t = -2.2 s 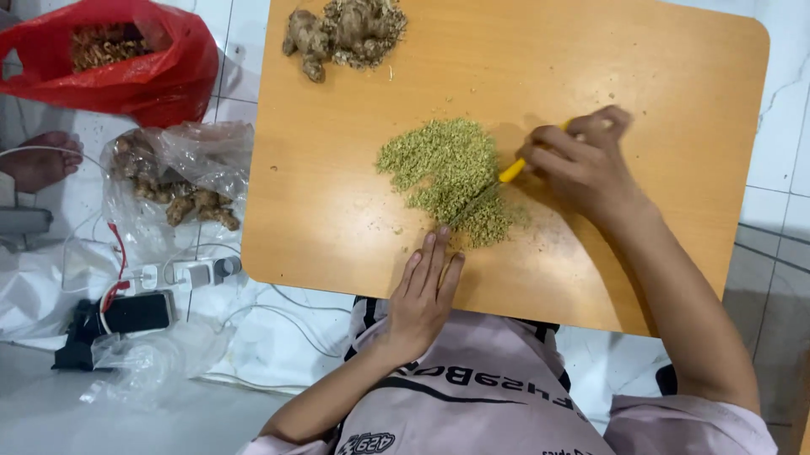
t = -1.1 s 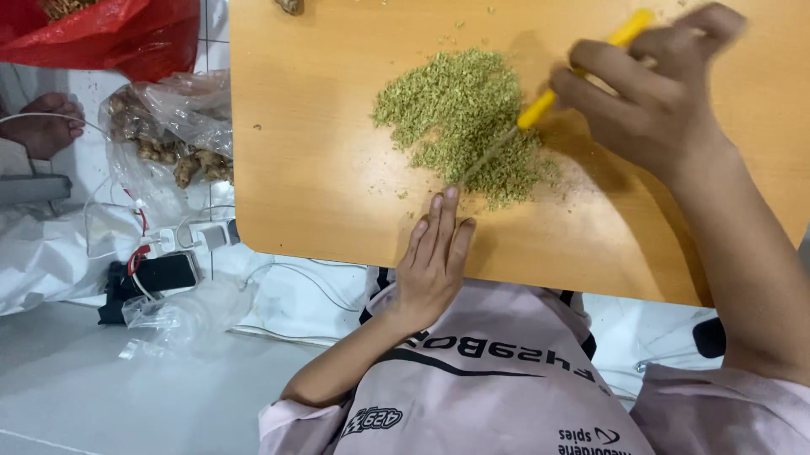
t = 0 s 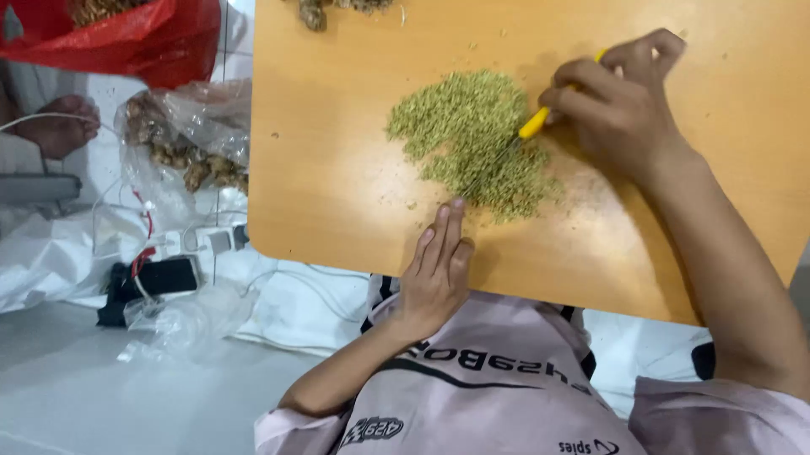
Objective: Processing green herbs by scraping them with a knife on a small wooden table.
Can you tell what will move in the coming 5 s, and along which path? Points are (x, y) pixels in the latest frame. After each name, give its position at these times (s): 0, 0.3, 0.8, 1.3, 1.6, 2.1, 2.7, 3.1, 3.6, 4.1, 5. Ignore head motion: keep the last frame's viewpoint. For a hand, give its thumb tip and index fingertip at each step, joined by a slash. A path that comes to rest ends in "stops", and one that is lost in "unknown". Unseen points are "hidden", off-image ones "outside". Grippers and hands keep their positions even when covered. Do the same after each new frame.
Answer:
right hand: (526, 111)/(541, 100) (550, 94)/(565, 93) (527, 86)/(551, 78) (549, 87)/(558, 103) (539, 81)/(557, 93) (533, 83)/(546, 92) (520, 120)/(548, 84) (523, 107)/(530, 103) (521, 112)/(537, 101) (513, 124)/(528, 94) (542, 102)/(535, 93)

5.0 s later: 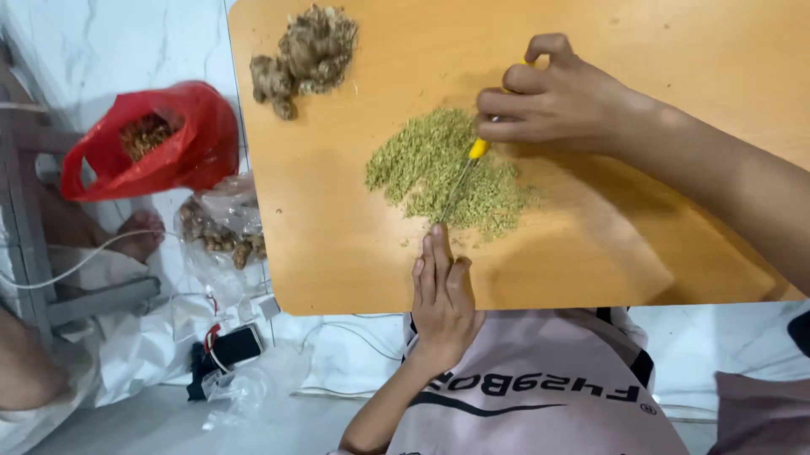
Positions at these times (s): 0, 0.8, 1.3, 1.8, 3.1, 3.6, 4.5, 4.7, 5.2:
yellow-handled knife: (477, 150) (475, 143) (479, 145) (489, 149) (527, 157) (508, 138) (500, 129) (497, 129) (492, 130)
left hand: (471, 277)/(464, 261) (477, 277)/(468, 257) (475, 279)/(469, 256) (475, 275)/(471, 260) (468, 267)/(481, 252) stops
right hand: (500, 123)/(487, 119) (482, 101)/(492, 107) (499, 106)/(494, 114) (526, 114)/(498, 122) (542, 123)/(548, 131) (511, 129)/(521, 111) (498, 106)/(514, 96) (490, 94)/(505, 90) (498, 104)/(504, 96)

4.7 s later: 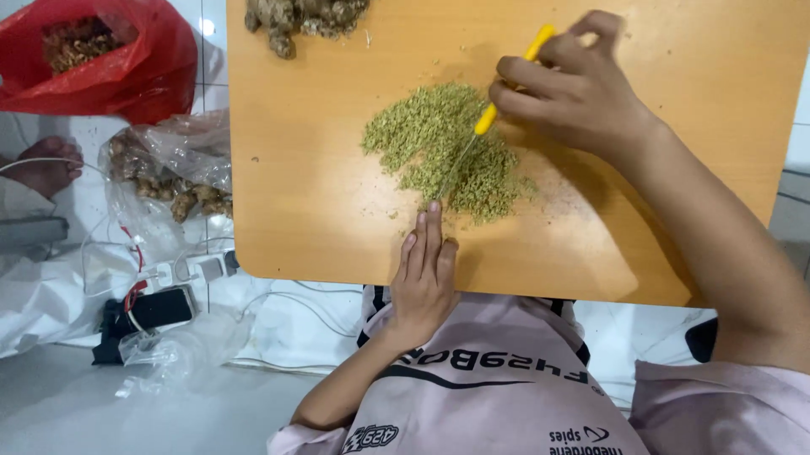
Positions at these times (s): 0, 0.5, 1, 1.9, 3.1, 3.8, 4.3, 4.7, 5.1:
yellow-handled knife: (485, 124) (480, 124) (496, 136) (505, 134) (488, 128) (483, 122) stops
right hand: (484, 88)/(500, 87) (489, 101)/(497, 92) (504, 134)/(512, 115) (502, 126)/(517, 111) (499, 116)/(498, 104) (506, 114)/(489, 104) (491, 108)/(489, 101) (500, 118)/(495, 102) (480, 89)/(489, 94)

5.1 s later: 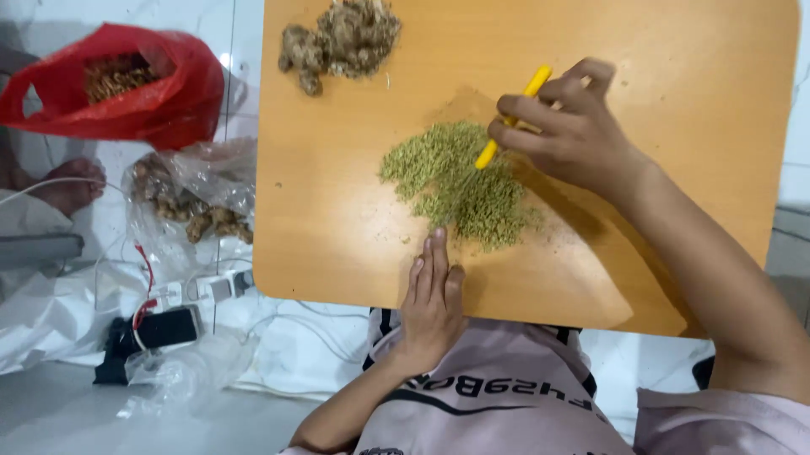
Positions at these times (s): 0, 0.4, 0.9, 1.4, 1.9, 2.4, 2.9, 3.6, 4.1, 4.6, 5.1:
right hand: (490, 124)/(499, 128) (502, 146)/(493, 137) (503, 148)/(506, 132) (498, 113)/(505, 124) (496, 111)/(510, 129) (496, 140)/(511, 141) (492, 124)/(499, 133) (484, 122)/(496, 130) (504, 132)/(495, 135) (489, 145)/(488, 140) (493, 142)/(486, 133)

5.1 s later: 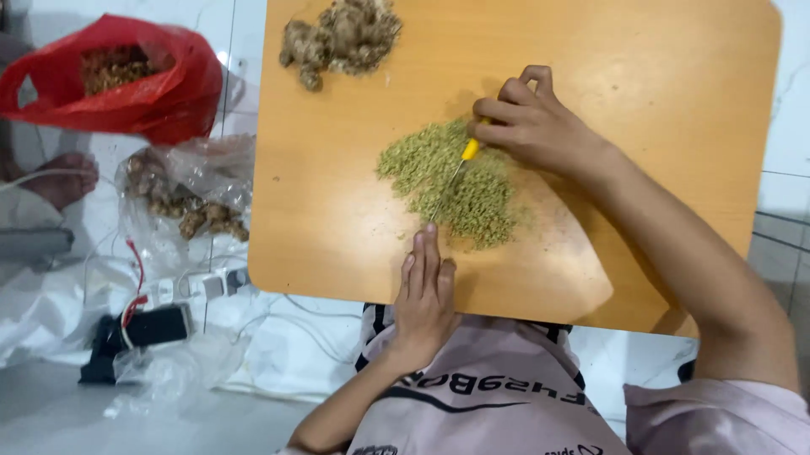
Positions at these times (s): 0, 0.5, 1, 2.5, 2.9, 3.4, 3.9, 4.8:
yellow-handled knife: (470, 150) (466, 156) (461, 154) (484, 155) (487, 154) (447, 113) (465, 96) (494, 118)
left hand: (449, 287)/(449, 261) (443, 286)/(443, 271) (443, 283)/(441, 270) (433, 276)/(449, 265) (478, 317)/(441, 269) (426, 232)/(375, 155) (431, 217)/(387, 134) (313, 116)/(334, 99)
right hand: (485, 144)/(479, 135) (477, 142)/(477, 137) (468, 128)/(471, 128) (499, 131)/(503, 136) (496, 128)/(509, 127) (462, 100)/(480, 93) (487, 86)/(499, 77) (524, 115)/(529, 114)

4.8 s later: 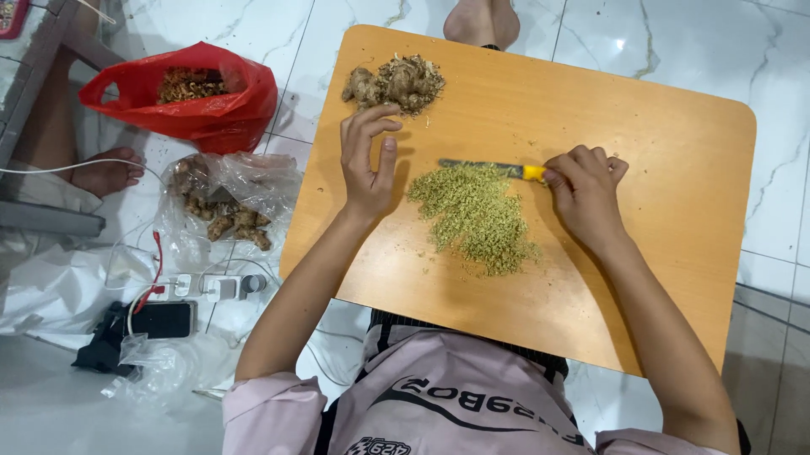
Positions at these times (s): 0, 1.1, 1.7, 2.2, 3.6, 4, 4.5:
yellow-handled knife: (516, 172) (570, 287) (499, 261) (489, 292) (475, 286) (473, 288) (507, 253)
left hand: (387, 136)/(404, 127) (379, 145)/(392, 134) (376, 141)/(384, 129) (375, 139)/(384, 130) (379, 144)/(385, 132) (368, 144)/(376, 134) (372, 214)/(364, 189)
right hand: (542, 173)/(546, 172) (587, 320)/(596, 320) (511, 288)/(520, 283) (502, 309)/(507, 304) (520, 289)/(526, 289) (518, 315)/(519, 299) (564, 286)/(563, 285)

